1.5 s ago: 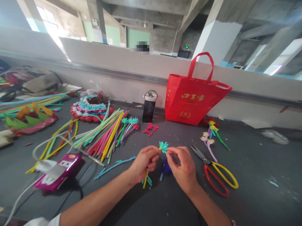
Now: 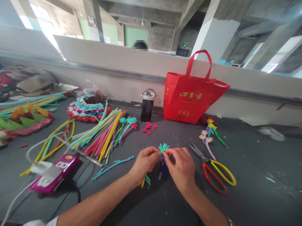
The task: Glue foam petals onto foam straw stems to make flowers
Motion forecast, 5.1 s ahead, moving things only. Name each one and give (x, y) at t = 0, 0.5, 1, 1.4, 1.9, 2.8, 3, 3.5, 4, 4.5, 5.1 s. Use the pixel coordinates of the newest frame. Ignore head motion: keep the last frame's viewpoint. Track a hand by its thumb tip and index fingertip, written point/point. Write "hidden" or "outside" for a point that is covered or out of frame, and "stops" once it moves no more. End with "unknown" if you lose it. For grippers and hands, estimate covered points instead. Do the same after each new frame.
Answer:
teal foam flower on yellow stem: (162, 151) (162, 152) (158, 146) (159, 148) (162, 151) (152, 141) (149, 139) (152, 142) stops
left hand: (162, 153)/(160, 156) (163, 154)/(161, 158) (159, 148)/(158, 152) (159, 150)/(159, 154) (161, 153)/(161, 158) (155, 144)/(158, 148) (153, 142)/(156, 144) (152, 145)/(154, 150) stops
right hand: (167, 153)/(166, 155) (167, 153)/(166, 155) (170, 152)/(171, 147) (168, 152)/(167, 148) (168, 152)/(166, 152) (166, 155)/(162, 155) (155, 165)/(151, 165) (143, 180)/(142, 177) (147, 176)/(144, 177) stops

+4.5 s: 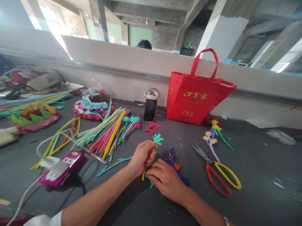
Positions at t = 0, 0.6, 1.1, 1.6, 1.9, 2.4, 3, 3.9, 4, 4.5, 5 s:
blue hot glue gun: (172, 164) (172, 164) (172, 164) (167, 164) (174, 159) (184, 159) (186, 166) (187, 169) (187, 168) (188, 167) (190, 166)
right hand: (149, 177)/(145, 178) (150, 176)/(147, 177) (162, 162)/(163, 160) (173, 171)/(170, 154) (178, 166)/(176, 147) (179, 163)/(183, 148) (178, 164)/(183, 154) (180, 173)/(179, 161) (181, 173)/(179, 160) (179, 175)/(178, 160) (177, 168)/(183, 155)

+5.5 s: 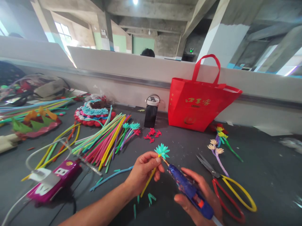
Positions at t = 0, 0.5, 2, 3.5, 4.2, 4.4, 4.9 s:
right hand: (177, 195)/(183, 171) (178, 195)/(184, 171) (177, 197)/(183, 174) (175, 193)/(184, 174) (177, 188)/(184, 177) stops

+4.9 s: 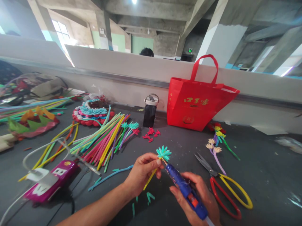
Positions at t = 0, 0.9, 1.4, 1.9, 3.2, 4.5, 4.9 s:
teal foam flower on yellow stem: (162, 157) (161, 156) (158, 154) (155, 153) (148, 146) (162, 160) (162, 161)
blue hot glue gun: (185, 190) (185, 184) (187, 170) (177, 176) (167, 185) stops
small teal foam petal: (152, 196) (152, 196) (152, 196) (152, 196) (150, 195) (166, 161) (165, 162)
left hand: (161, 162)/(161, 163) (161, 159)/(159, 163) (157, 157)/(158, 161) (154, 155)/(155, 160) (147, 149)/(148, 152) (163, 162)/(161, 166) (163, 163)/(162, 167)
right hand: (175, 186)/(181, 177) (175, 182)/(182, 174) (179, 171)/(188, 160) (175, 180)/(179, 154) (158, 193)/(156, 197) (169, 163)/(169, 162) (169, 162)/(168, 161)

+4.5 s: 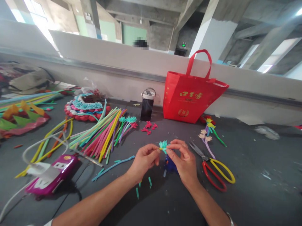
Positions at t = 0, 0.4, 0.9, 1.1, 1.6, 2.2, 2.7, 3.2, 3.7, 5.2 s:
teal foam flower on yellow stem: (162, 149) (162, 150) (162, 150) (162, 150) (162, 148) (160, 147) (162, 148) (160, 149) (161, 149) (169, 155)
left hand: (162, 150)/(161, 154) (163, 151)/(162, 155) (163, 152)/(162, 157) (163, 152)/(162, 156) (161, 150)/(160, 155) (160, 148)/(159, 153) (160, 150)/(160, 156) (160, 148)/(161, 158) (162, 150)/(159, 159) (162, 159)/(161, 168)
right hand: (168, 150)/(168, 149) (168, 150)/(167, 149) (169, 149)/(170, 150) (169, 149)/(170, 150) (169, 149)/(170, 149) (168, 152)/(170, 148) (168, 152)/(168, 149) (168, 152)/(166, 152) (167, 153)/(168, 149) (165, 156)/(164, 148)

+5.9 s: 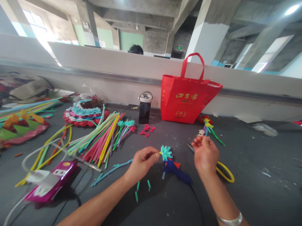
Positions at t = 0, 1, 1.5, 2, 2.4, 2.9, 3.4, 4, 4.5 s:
teal foam flower on yellow stem: (164, 153) (155, 146) (158, 150) (161, 148) (161, 147) (156, 144) (157, 145) (162, 152) (162, 152)
left hand: (161, 154)/(160, 158) (155, 150)/(156, 155) (159, 152)/(158, 159) (159, 153)/(158, 157) (158, 152)/(157, 157) (155, 148)/(155, 153) (155, 148)/(156, 153) (160, 155)/(159, 156) (158, 155)/(159, 158)
right hand: (203, 136)/(200, 138) (187, 139)/(186, 149) (159, 155)/(159, 157) (163, 151)/(164, 156) (165, 151)/(161, 154) (170, 146)/(172, 158) (166, 148)/(163, 148) (167, 152)/(166, 144) (166, 153)/(166, 149)

